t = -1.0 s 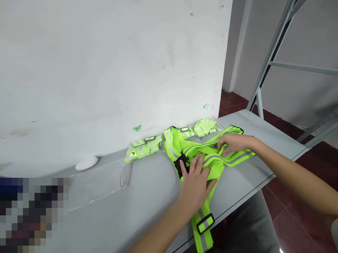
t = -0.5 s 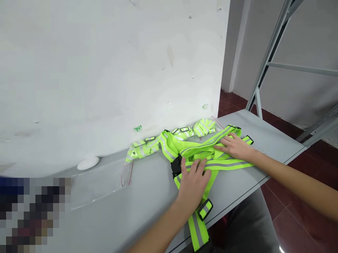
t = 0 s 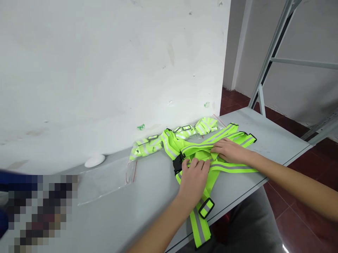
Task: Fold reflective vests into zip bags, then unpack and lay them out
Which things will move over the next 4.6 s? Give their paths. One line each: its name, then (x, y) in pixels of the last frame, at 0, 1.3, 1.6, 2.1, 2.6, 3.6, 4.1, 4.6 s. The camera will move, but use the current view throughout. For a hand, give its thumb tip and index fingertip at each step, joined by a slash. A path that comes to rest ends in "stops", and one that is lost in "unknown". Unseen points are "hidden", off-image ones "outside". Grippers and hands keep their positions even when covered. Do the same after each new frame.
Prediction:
left hand: (203, 169)/(208, 163) (212, 177)/(210, 165) (206, 175)/(207, 170) (206, 182)/(207, 167) (196, 196)/(201, 184) (204, 196)/(207, 180) (200, 199)/(205, 179) (196, 183)/(198, 164)
right hand: (219, 153)/(210, 152) (229, 156)/(220, 155) (239, 152)/(228, 151) (240, 145)/(227, 140) (214, 185)/(209, 181) (222, 172)/(212, 169) (239, 152)/(228, 148) (257, 153)/(252, 144)

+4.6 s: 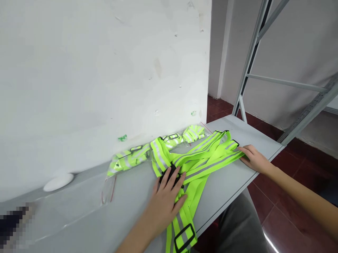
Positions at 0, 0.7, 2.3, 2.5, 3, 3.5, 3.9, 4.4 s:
neon reflective strap vest: (193, 167) (192, 168) (189, 168) (191, 169) (191, 172) (199, 177) (196, 186) (196, 182)
left hand: (185, 193)/(187, 173) (179, 183)/(180, 174) (186, 180)/(189, 166) (187, 183)/(191, 168) (193, 189)/(189, 165) (196, 193)/(192, 175) (195, 211)/(191, 181) (187, 189)/(187, 178)
right hand: (242, 157)/(236, 149) (248, 153)/(235, 151) (222, 124)/(219, 125) (220, 128)/(217, 128) (208, 146)/(206, 139) (157, 157)/(165, 159) (154, 160)/(165, 164) (152, 150)/(162, 151)

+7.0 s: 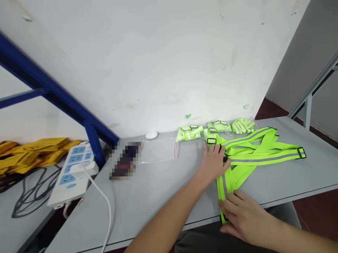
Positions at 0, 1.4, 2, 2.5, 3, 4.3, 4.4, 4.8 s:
neon reflective strap vest: (239, 158) (233, 167) (217, 166) (215, 161) stops
rolled neon reflective vest: (190, 133) (186, 129) (217, 139) (218, 141) (214, 147) (203, 144) stops
clear zip bag: (190, 134) (187, 130) (217, 140) (218, 142) (216, 148) (207, 144) stops
left hand: (230, 159)/(226, 148) (230, 169)/(223, 154) (206, 150)/(203, 144) (201, 144)/(194, 137) (205, 134)/(204, 131) (198, 142)/(196, 137) (196, 140)/(194, 136) (198, 142)/(195, 137)
right hand: (221, 233)/(221, 214) (193, 130)/(187, 126) (227, 140)/(219, 134) (231, 141)/(220, 136) (227, 145)/(218, 144) (224, 137)/(225, 141) stops

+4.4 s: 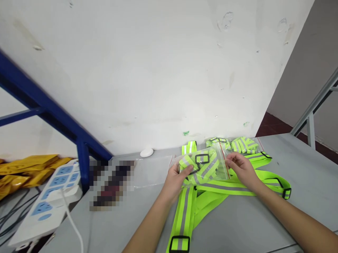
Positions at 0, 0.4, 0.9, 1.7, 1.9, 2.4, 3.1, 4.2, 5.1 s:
rolled neon reflective vest: (201, 167) (203, 168) (203, 168) (203, 169) (204, 166) (209, 164) (208, 157) (207, 158) (206, 161)
clear zip bag: (205, 167) (206, 168) (207, 168) (207, 168) (209, 167) (214, 166) (212, 162) (210, 162) (208, 164)
left hand: (193, 164)/(192, 158) (196, 167)/(193, 158) (197, 168)/(193, 158) (198, 168)/(193, 158) (195, 164)/(186, 153) (207, 178)/(209, 176) (212, 179)/(213, 181) (208, 177)/(209, 184) (200, 173)/(200, 182)
right hand: (226, 160)/(227, 163) (224, 161)/(226, 163) (224, 162)/(222, 166) (223, 165)/(219, 168) (224, 168)/(226, 169) (219, 171)/(221, 174) (211, 176)/(216, 179) (212, 173)/(218, 177) (219, 174)/(224, 177)

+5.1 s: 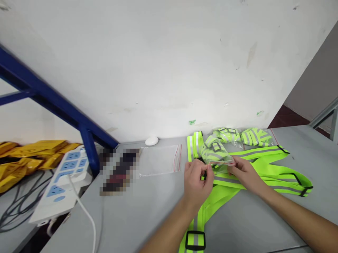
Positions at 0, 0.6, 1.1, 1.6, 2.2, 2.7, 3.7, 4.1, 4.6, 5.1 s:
rolled neon reflective vest: (215, 153) (215, 152) (216, 153) (215, 154) (217, 153) (209, 147) (213, 176) (213, 172) (224, 168) (225, 159)
clear zip bag: (218, 157) (220, 156) (221, 156) (218, 158) (219, 157) (211, 151) (219, 184) (211, 177) (159, 159) (158, 163)
left hand: (208, 166)/(208, 176) (215, 170)/(214, 181) (222, 174)/(220, 182) (199, 157)/(200, 154) (203, 158)/(203, 153) (213, 168)/(216, 165) (198, 154)/(205, 161) (187, 148)/(190, 158) (131, 140)/(137, 148) (178, 158)/(174, 149)
right hand: (228, 167)/(234, 171) (232, 158)/(238, 163) (232, 158)/(230, 150) (229, 167)/(231, 173) (225, 165)/(224, 158) (223, 150)/(217, 148) (233, 176)/(227, 178) (230, 174)/(233, 184) (242, 170)/(236, 175) (250, 163)/(239, 162)

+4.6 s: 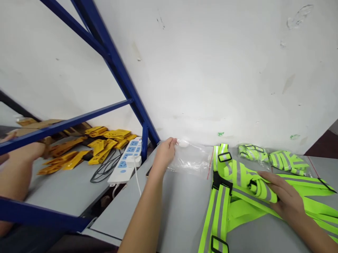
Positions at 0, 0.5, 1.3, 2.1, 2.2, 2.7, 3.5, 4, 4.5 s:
rolled neon reflective vest: (250, 181) (251, 174) (249, 173) (248, 173) (248, 173) (249, 173) (249, 174) (251, 183) (249, 184)
left hand: (176, 139)/(178, 146) (204, 162)/(201, 153) (200, 160)/(202, 162) (205, 160)/(198, 151) (205, 160)/(199, 150) (203, 157)/(197, 149) (243, 173)/(229, 157) (241, 185)/(236, 169) (243, 194)/(242, 173)
right hand: (268, 188)/(261, 190) (278, 183)/(266, 179) (275, 182)/(267, 180) (276, 183)/(265, 180) (275, 183)/(265, 179) (276, 182)/(266, 177) (266, 187)/(269, 176) (264, 193)/(259, 179) (254, 201)/(255, 212)

